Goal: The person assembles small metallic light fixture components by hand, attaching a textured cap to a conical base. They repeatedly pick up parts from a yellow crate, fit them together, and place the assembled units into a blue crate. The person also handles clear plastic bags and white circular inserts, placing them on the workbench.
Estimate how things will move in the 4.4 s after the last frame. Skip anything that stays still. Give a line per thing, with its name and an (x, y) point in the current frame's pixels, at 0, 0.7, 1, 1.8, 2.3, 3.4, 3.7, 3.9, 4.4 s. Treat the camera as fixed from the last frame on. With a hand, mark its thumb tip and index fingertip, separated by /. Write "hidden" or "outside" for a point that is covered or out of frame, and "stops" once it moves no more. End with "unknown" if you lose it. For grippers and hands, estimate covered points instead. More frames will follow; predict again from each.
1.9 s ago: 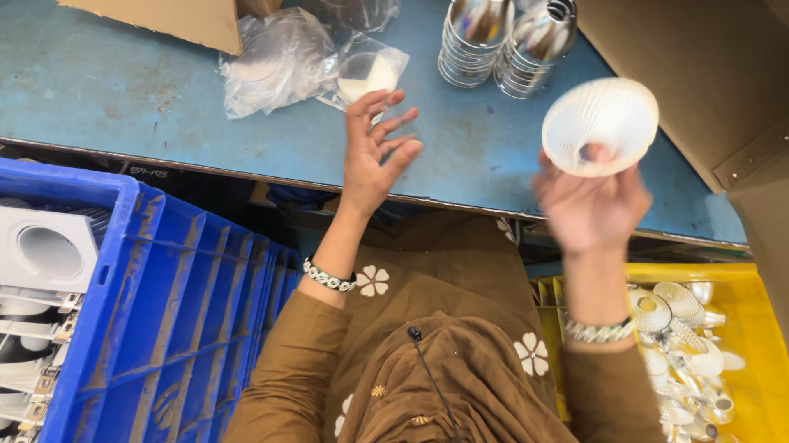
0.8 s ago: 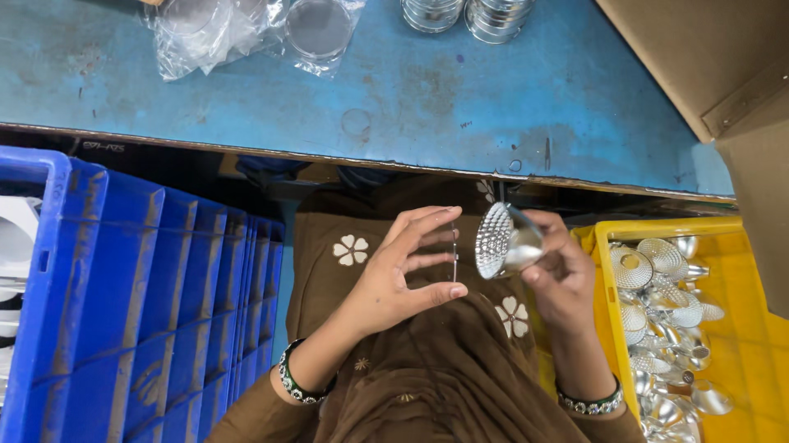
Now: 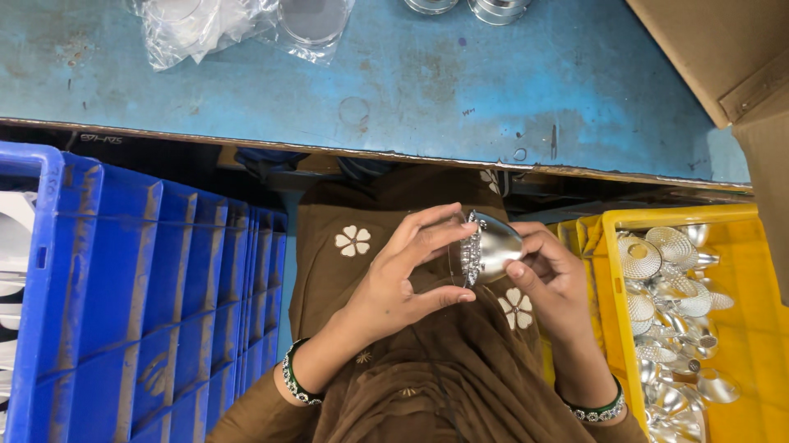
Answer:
silver conical reflector: (491, 249) (485, 255) (478, 253) (476, 259) (466, 263) (468, 266) (462, 267) (466, 267) (453, 279)
clear round lens disc: (462, 253) (462, 257) (459, 258) (475, 272) (463, 277) (466, 282) (459, 282) (468, 283) (453, 289)
left hand: (469, 301)/(468, 228) (473, 307)/(473, 236) (471, 301)/(470, 236) (473, 298)/(453, 221) (458, 281)/(460, 234) (460, 286)/(456, 243) (460, 291)/(453, 248) (462, 291)/(450, 242) (461, 293)/(461, 258)
right hand: (511, 264)/(512, 258) (504, 269)/(507, 266) (498, 267)/(504, 246) (479, 279)/(488, 228) (470, 290)/(472, 258) (471, 292)/(474, 264) (474, 293)/(471, 269) (486, 294)/(482, 263) (477, 292)/(476, 261)

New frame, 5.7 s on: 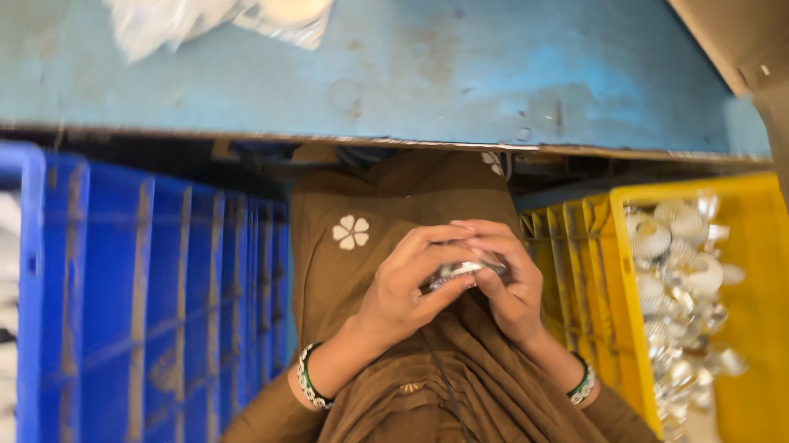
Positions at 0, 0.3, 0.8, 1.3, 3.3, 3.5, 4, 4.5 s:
silver conical reflector: (466, 267) (603, 234) (706, 240) hidden hidden hidden hidden hidden
clear round lens disc: (466, 274) (597, 237) (707, 239) hidden hidden hidden hidden hidden
silver conical reflector: hidden hidden hidden outside outside (458, 115) (453, 177) (455, 228)
clear round lens disc: hidden hidden hidden hidden (348, 206) (392, 201) (452, 277) (402, 242)
left hand: (468, 281)/(470, 252) (485, 288)/(483, 227) (471, 273)/(476, 237) (366, 185)/(356, 159) (329, 220)/(313, 162) (358, 207)/(365, 183) (443, 297)/(448, 241) (413, 279)/(409, 205)
right hand: (476, 272)/(467, 245) (621, 223)/(607, 208) (714, 231)/(724, 230) (675, 222)/(676, 215) outside (507, 131)/(497, 110) (489, 199)/(480, 198) (488, 238)/(477, 244)

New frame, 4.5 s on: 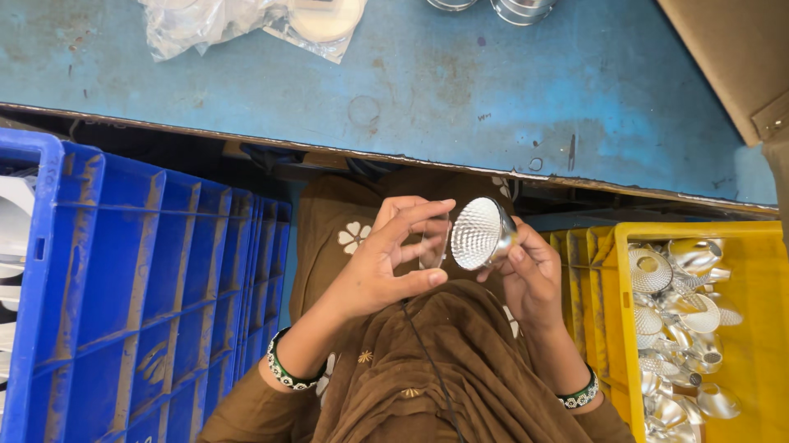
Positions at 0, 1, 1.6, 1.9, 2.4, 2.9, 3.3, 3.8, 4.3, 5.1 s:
silver conical reflector: (483, 234) (472, 251) (467, 252) (473, 257) (473, 264) (476, 262) (464, 261) (470, 268) (676, 266) hidden
clear round lens disc: (435, 241) (454, 253) (466, 256) (473, 267) (472, 275) (477, 273) (465, 269) (470, 279) (676, 267) hidden
left hand: (442, 279)/(446, 206) (464, 294)/(462, 220) (473, 276)/(496, 251) (462, 278)/(460, 223) (458, 277)/(469, 235) (474, 287)/(466, 230) (459, 270)/(465, 235) (467, 277)/(474, 246) (482, 264)/(487, 226) (347, 68)/(333, 23)
right hand: (516, 246)/(503, 252) (491, 256)/(491, 265) (460, 260)/(480, 219) (475, 270)/(487, 233) (474, 280)/(485, 268) (504, 258)/(508, 253) (498, 266)/(497, 250) (482, 275)/(492, 255) (702, 267)/(719, 260) (683, 263)/(690, 258)

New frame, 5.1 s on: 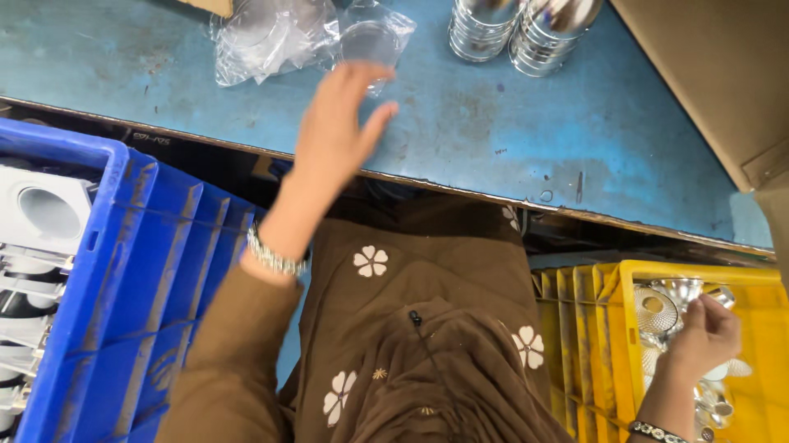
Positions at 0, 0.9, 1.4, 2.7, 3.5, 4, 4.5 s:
silver conical reflector: (561, 12) (561, 12) outside (527, 271) (504, 285) (497, 289) (481, 296)
clear round lens disc: hidden (383, 42) (388, 92) (496, 273) (482, 287) (479, 292) (481, 300)
left hand: (390, 112)/(383, 76) (389, 93)/(353, 15) (417, 107)/(395, 47) (503, 317)/(508, 246) (490, 333)/(489, 257) (488, 339)/(485, 262) (482, 326)/(507, 291)
right hand: (692, 308)/(698, 304) (617, 217)/(620, 211) (554, 1)/outside (548, 289)/(546, 284) (515, 299)/(523, 299) (511, 304)/(517, 305) (473, 300)/(491, 260)

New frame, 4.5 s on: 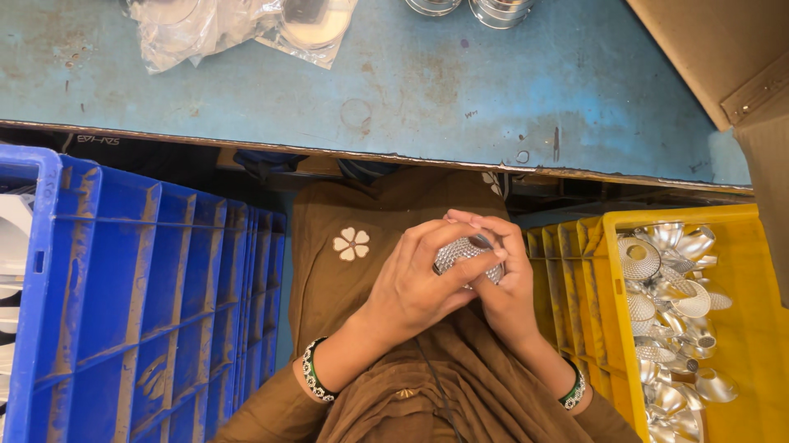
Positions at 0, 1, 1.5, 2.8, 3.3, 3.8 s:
silver conical reflector: (469, 260) (481, 266) (491, 254) hidden hidden hidden
clear round lens disc: (469, 263) (480, 280) (494, 256) hidden hidden hidden
left hand: (473, 290)/(494, 251) (460, 286)/(466, 240) (470, 272)/(472, 231) (447, 91)/(444, 88) unknown
right hand: (461, 265)/(476, 221) (476, 286)/(483, 267) (528, 238)/(528, 223) (494, 195)/(492, 180) unknown

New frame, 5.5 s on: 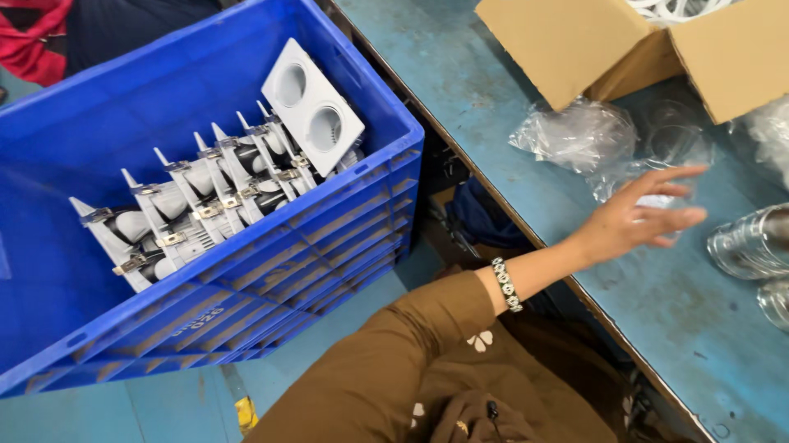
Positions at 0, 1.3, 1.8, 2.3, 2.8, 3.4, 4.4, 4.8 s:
silver conical reflector: hidden hidden hidden (650, 389) (640, 388) (657, 409) (658, 410) (653, 415)
clear round lens disc: (667, 212) (661, 261) (659, 266) (624, 351) (628, 368) (642, 391) (655, 412) (646, 425)
left hand: (690, 228)/(696, 173) (682, 284)/(675, 258) (661, 292)/(670, 253) (610, 382)/(636, 329) (609, 401)/(643, 340) (615, 424)/(661, 366) (628, 429)/(674, 373) (624, 426)/(658, 385)

